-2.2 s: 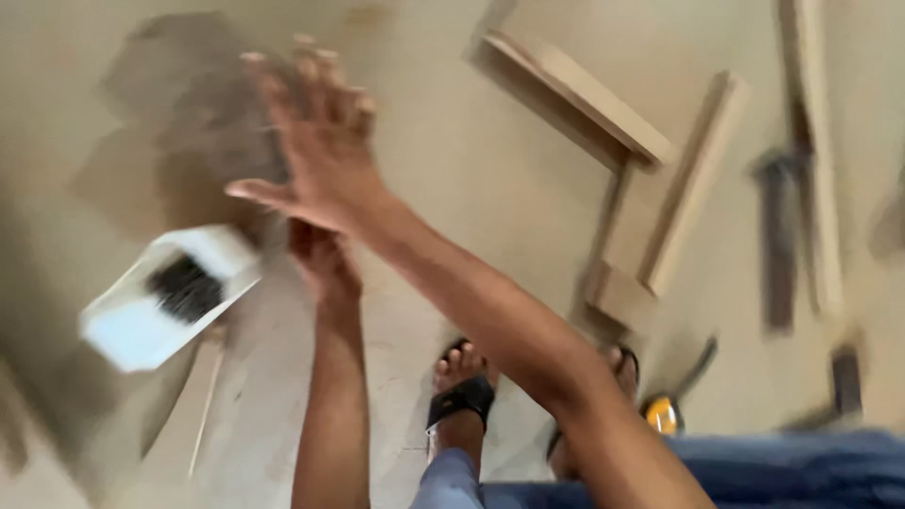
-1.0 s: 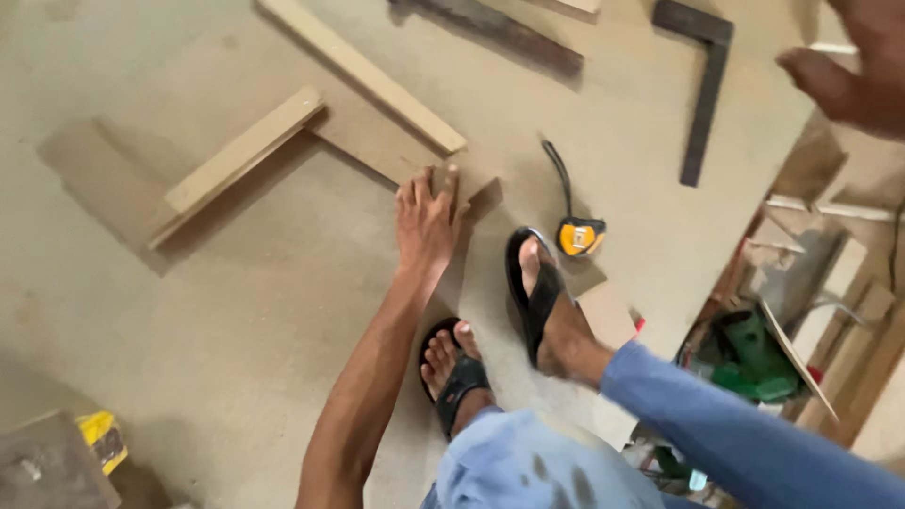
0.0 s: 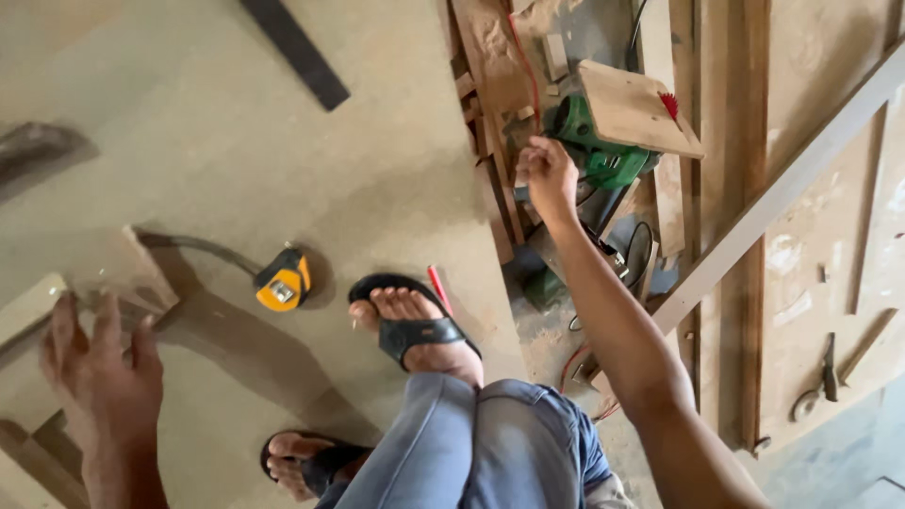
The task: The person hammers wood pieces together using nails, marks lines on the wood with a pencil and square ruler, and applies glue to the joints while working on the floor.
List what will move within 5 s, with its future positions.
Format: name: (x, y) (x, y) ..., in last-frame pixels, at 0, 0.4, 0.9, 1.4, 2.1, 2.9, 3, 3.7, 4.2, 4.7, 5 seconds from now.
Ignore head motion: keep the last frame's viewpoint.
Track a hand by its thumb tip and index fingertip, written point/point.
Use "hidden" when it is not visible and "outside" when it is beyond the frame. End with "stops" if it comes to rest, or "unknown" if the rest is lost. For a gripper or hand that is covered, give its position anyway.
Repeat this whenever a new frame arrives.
short flat wood strip: (493, 209) (495, 179) (508, 180) (409, 171) (122, 145) (56, 100) (62, 101) (105, 95) (104, 97) (104, 90) (112, 93)
left hand: (147, 320)/(112, 300) (161, 339)/(151, 323) (140, 301)/(130, 282) (132, 273)/(67, 257) (141, 285)/(92, 304) (126, 184)/(59, 177) (128, 175)/(55, 166) (139, 163)/(37, 145) (129, 161)/(39, 143) (134, 152)/(46, 146) (146, 156)/(65, 138)
right hand: (528, 153)/(523, 137) (512, 161)/(509, 158) (509, 174)/(518, 163) (692, 206)/(700, 200) (145, 156)/(77, 129) (84, 90)/(54, 80) (89, 93)/(53, 79) (144, 125)/(77, 103) (167, 100)/(77, 43) (185, 48)/(124, 22) (191, 51)/(130, 27)

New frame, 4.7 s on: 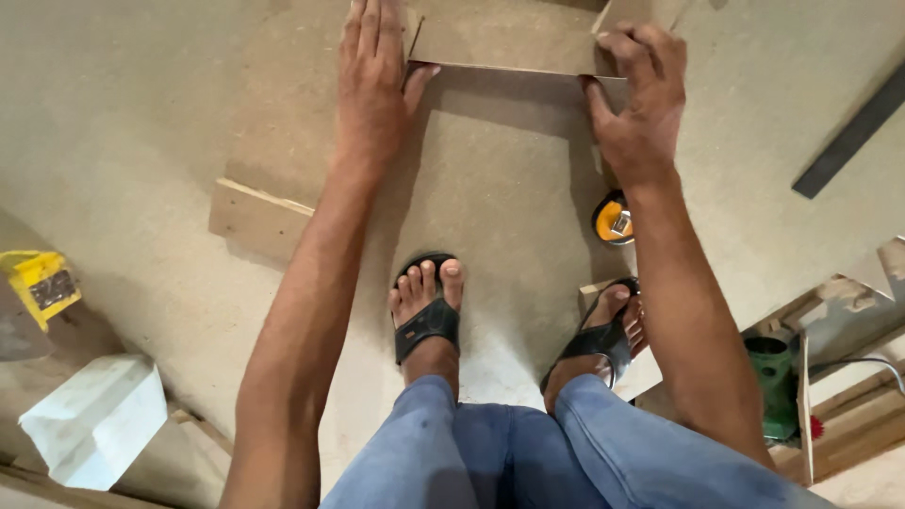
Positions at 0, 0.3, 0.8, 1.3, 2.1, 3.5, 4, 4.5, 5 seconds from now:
short flat wood strip: (512, 45) (506, 47) (512, 55) (495, 49) (513, 58) (514, 104) (513, 67) (519, 66) (513, 59)
left hand: (431, 70)/outside (426, 76)/(407, 6) (426, 74)/(425, 14) (421, 73)/(388, 15) (367, 54)/(362, 12) (411, 88)/(405, 101) (427, 102)/(395, 34) (424, 81)/(425, 28) (415, 79)/(418, 30)
right hand: (585, 87)/(603, 49) (582, 89)/(597, 52) (577, 84)/(593, 48) (576, 84)/(591, 47) (490, 75)/(455, 43) (488, 123)/(477, 57) (480, 81)/(456, 44) (477, 82)/(455, 48) (584, 90)/(594, 45)

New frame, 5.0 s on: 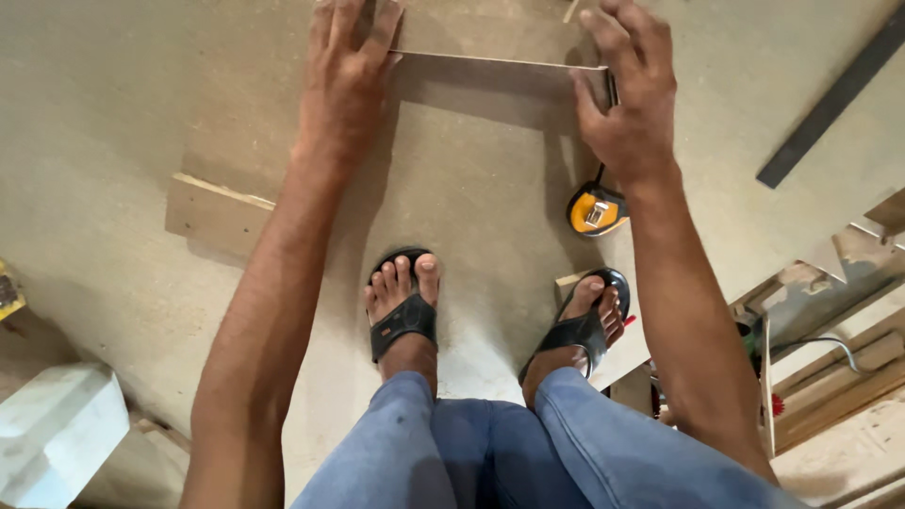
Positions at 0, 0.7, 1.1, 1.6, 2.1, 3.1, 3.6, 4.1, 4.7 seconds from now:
left hand: (389, 56)/(391, 2) (395, 51)/(393, 25) (399, 50)/(394, 20) (399, 52)/(397, 19) (403, 53)/(398, 26) (414, 55)/outside (405, 47)/outside (408, 54)/outside (411, 55)/outside
right hand: (569, 74)/(581, 25) (574, 72)/(583, 40) (565, 74)/(584, 43) (562, 70)/(579, 46) (562, 72)/(580, 46) (565, 65)/(581, 44) (561, 69)/(579, 49) stops

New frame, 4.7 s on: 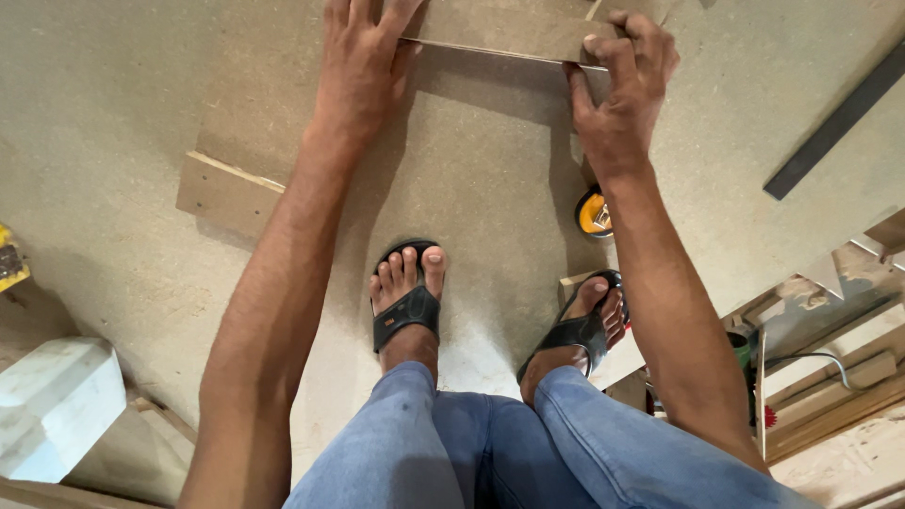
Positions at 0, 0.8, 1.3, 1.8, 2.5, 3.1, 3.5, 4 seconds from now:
short flat wood strip: (509, 33) (506, 28) (506, 20) (506, 22) (509, 25) (427, 26) (486, 48) (537, 76)
red pencil: (637, 317) (637, 317) (637, 317) (637, 317) (637, 317) (637, 317) (637, 347) (761, 355)
left hand: (415, 47)/outside (404, 30)/outside (407, 28)/outside (396, 20)/outside (394, 34)/outside (322, 34)/outside (386, 61)/(397, 21) (442, 74)/(456, 22)
right hand: (570, 69)/(588, 49) (564, 68)/(581, 44) (561, 67)/(582, 46) (560, 66)/(581, 44) (568, 73)/(620, 6) (707, 229)/(728, 217) (598, 318)/(600, 328) (713, 296)/(690, 296)

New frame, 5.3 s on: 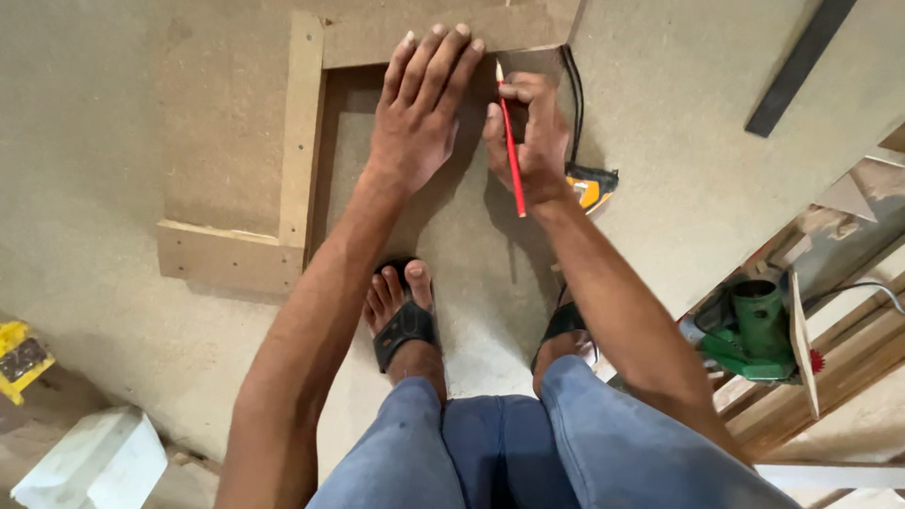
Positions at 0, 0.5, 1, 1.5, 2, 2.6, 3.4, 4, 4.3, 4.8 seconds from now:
short flat wood strip: (445, 34) (440, 37) (444, 41) (447, 45) (448, 52) (450, 58) (446, 60) (421, 65) (452, 69) (492, 120)
red pencil: (511, 141) (494, 150) (498, 144) (498, 144) (500, 147) (505, 151) (502, 153) (504, 161) (497, 212) (753, 201)
right hand: (498, 108)/(512, 89) (489, 116)/(497, 90) (491, 111)/(498, 87) (491, 109)/(498, 86) (492, 113)/(499, 90) (495, 114)/(503, 94) (493, 114)/(499, 96) (495, 121)/(500, 104) (481, 178)/(482, 155) (728, 164)/(775, 150)

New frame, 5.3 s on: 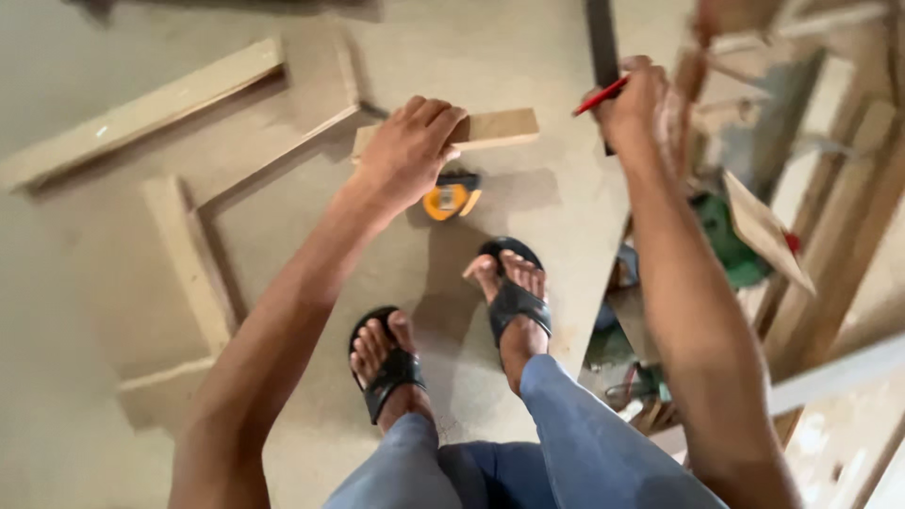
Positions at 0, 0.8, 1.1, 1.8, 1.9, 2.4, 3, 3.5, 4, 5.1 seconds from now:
short flat wood strip: (447, 134) (505, 152) (513, 148) (519, 140) (519, 143) (523, 131) (533, 166) (548, 164) (549, 164) (541, 163)
red pencil: (611, 91) (538, 262) (529, 268) (472, 268) (473, 274) (551, 231) (578, 278) (562, 285) (569, 288) (583, 286)
black metal try square: (602, 49) (540, 169) (541, 171) (528, 186) (527, 187) (559, 152) (595, 185) (567, 196) (573, 196) (558, 200)
left hand: (455, 153)/(459, 117) (494, 166)/(491, 93) (501, 165)/(494, 95) (506, 158)/(484, 94) (501, 157)/(484, 91) (490, 152)/(499, 124) (512, 176)/(495, 137) (527, 177)/(546, 120) (524, 176)/(546, 123) (522, 177)/(531, 124)
right hand: (586, 99)/(627, 65) (526, 246)/(558, 223) (519, 250)/(555, 228) (475, 263)/(465, 237) (477, 260)/(473, 240) (542, 210)/(567, 200) (560, 251)/(581, 249) (542, 258)/(563, 255) (546, 260)/(569, 255) (581, 247)/(588, 229)

